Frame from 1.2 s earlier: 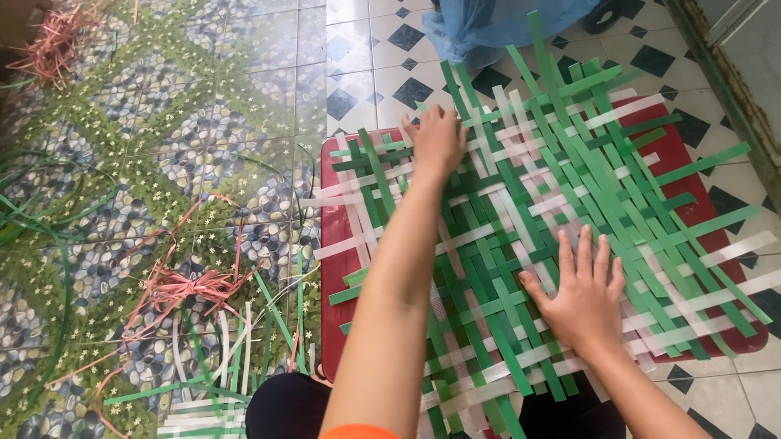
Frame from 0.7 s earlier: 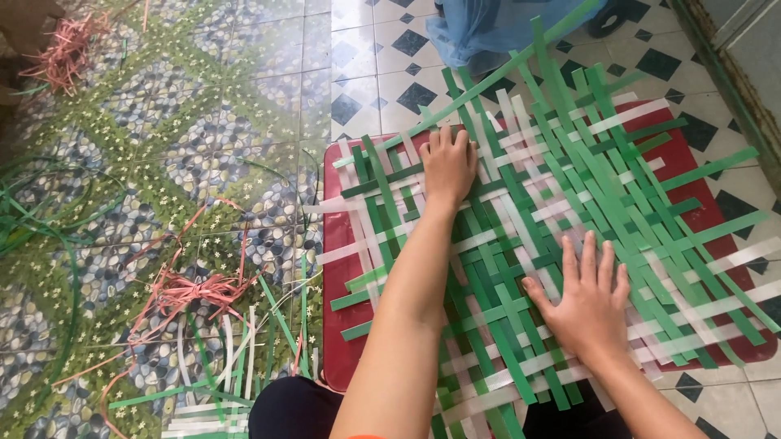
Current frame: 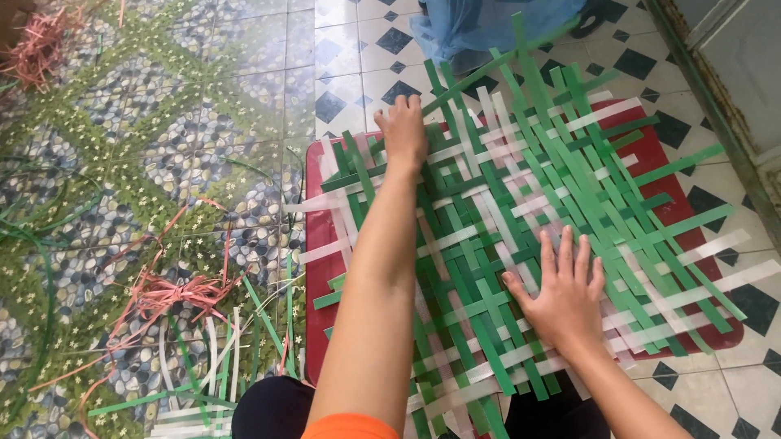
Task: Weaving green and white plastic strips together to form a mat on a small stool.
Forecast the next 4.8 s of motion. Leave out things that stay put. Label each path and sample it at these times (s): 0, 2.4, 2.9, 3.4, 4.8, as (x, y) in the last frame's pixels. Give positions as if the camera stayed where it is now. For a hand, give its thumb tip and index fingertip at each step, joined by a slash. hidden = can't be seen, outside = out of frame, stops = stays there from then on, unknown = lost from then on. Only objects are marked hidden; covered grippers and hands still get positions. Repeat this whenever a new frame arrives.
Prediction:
woven green and white mat: (506, 232) (493, 259) (481, 277) (466, 279) (434, 286)
long green plastic strip: (464, 83) hidden hidden outside outside
left hand: (403, 137)/(417, 111) (498, 346)/(458, 286) (445, 348)/(430, 280) (380, 336)/(404, 263) (410, 334)/(430, 247)

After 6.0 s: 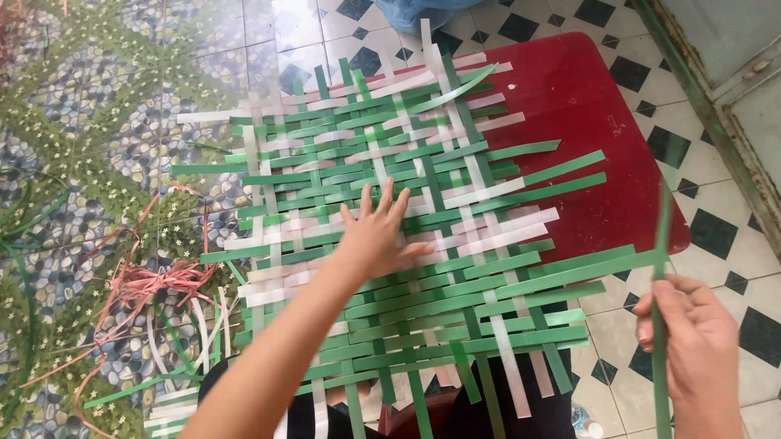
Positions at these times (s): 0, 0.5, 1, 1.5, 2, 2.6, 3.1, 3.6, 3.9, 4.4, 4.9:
woven green and white mat: (381, 232) (388, 242) (393, 222) stops
long green plastic strip: (660, 268) (720, 266) (713, 296) (667, 201) (562, 229) (573, 235) (603, 218) (695, 272) (671, 231) (641, 198) (682, 282)
left hand: (428, 260)/(408, 198) (448, 268)/(416, 204) (453, 253)/(423, 189) (566, 323)/(557, 317) (555, 344)/(543, 339) (557, 343)/(546, 336) (546, 348)/(549, 324) (545, 341)/(548, 341) (541, 338)/(545, 341) (546, 325)/(548, 323) (541, 344)/(553, 322)
right hand: (662, 285)/(666, 276) (696, 292)/(706, 285) (714, 298)/(715, 280) (642, 340)/(635, 322) (590, 343)/(589, 320) (589, 350)/(590, 321) (611, 360)/(618, 334) (599, 344)/(594, 336) (595, 352)/(585, 342) (579, 355)/(577, 350) (574, 357)/(571, 357)

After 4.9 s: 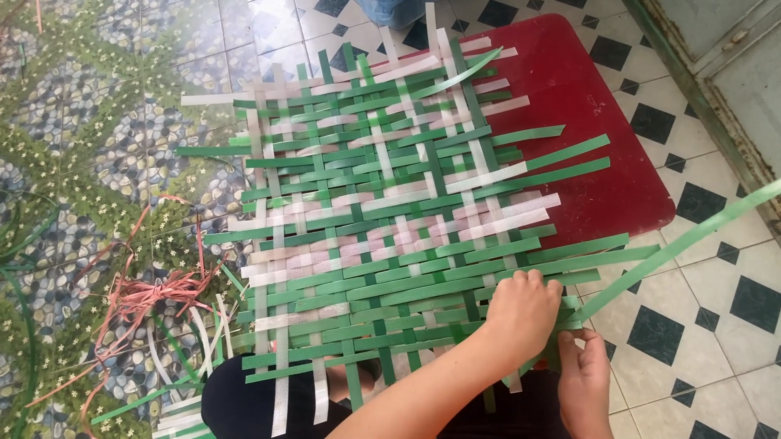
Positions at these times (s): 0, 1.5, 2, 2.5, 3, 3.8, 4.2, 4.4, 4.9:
long green plastic strip: (665, 254) (551, 222) (553, 217) (602, 172) (592, 179) (652, 223) (655, 251) (653, 228) (637, 180)
left hand: (533, 325)/(542, 302) (539, 272)/(533, 272) (549, 270)/(535, 264) (550, 268)/(532, 268) stops
right hand: (565, 336)/(562, 336) (605, 281)/(593, 284) (577, 282)/(565, 305) (573, 293)/(566, 298) (582, 291)/(555, 294) (595, 303)/(579, 293) (600, 306)/(587, 300) (598, 306)/(588, 298) (594, 297)/(581, 286)

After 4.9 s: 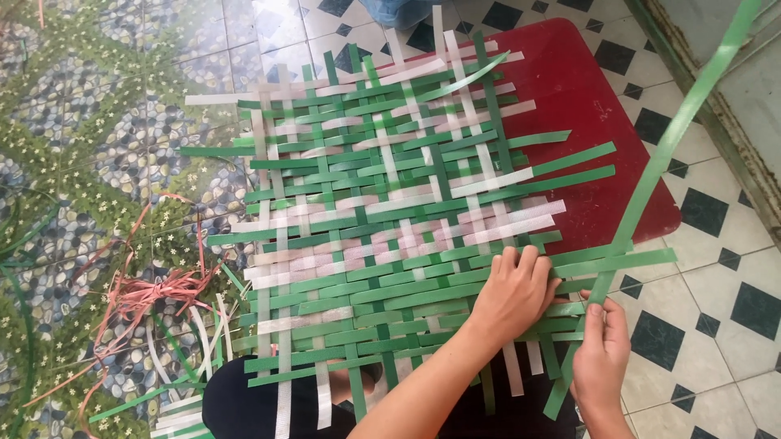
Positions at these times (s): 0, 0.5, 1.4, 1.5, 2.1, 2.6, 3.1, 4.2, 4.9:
woven green and white mat: (386, 219) (383, 224) (390, 217) (391, 211) (408, 183) (397, 188) (400, 217) (392, 221) (391, 220)
long green plastic strip: (644, 189) (617, 199) (609, 214) (617, 208) (551, 222) (585, 242) (566, 244) (563, 231) (534, 224)
left hand: (557, 276)/(536, 277) (557, 278)/(537, 277) (562, 284)/(544, 275) (563, 284)/(546, 275) (559, 284)/(548, 273) (560, 281)/(552, 272) (513, 256)/(522, 244) (516, 250)/(513, 220) (514, 253)/(507, 229)
right hand: (599, 306)/(586, 294) (599, 299)/(592, 285) (593, 302)/(608, 276) (593, 303)/(608, 277) (574, 301)/(572, 278) (575, 328)/(612, 288) (580, 336)/(569, 353) (566, 355)/(551, 358) (574, 347)/(566, 368)

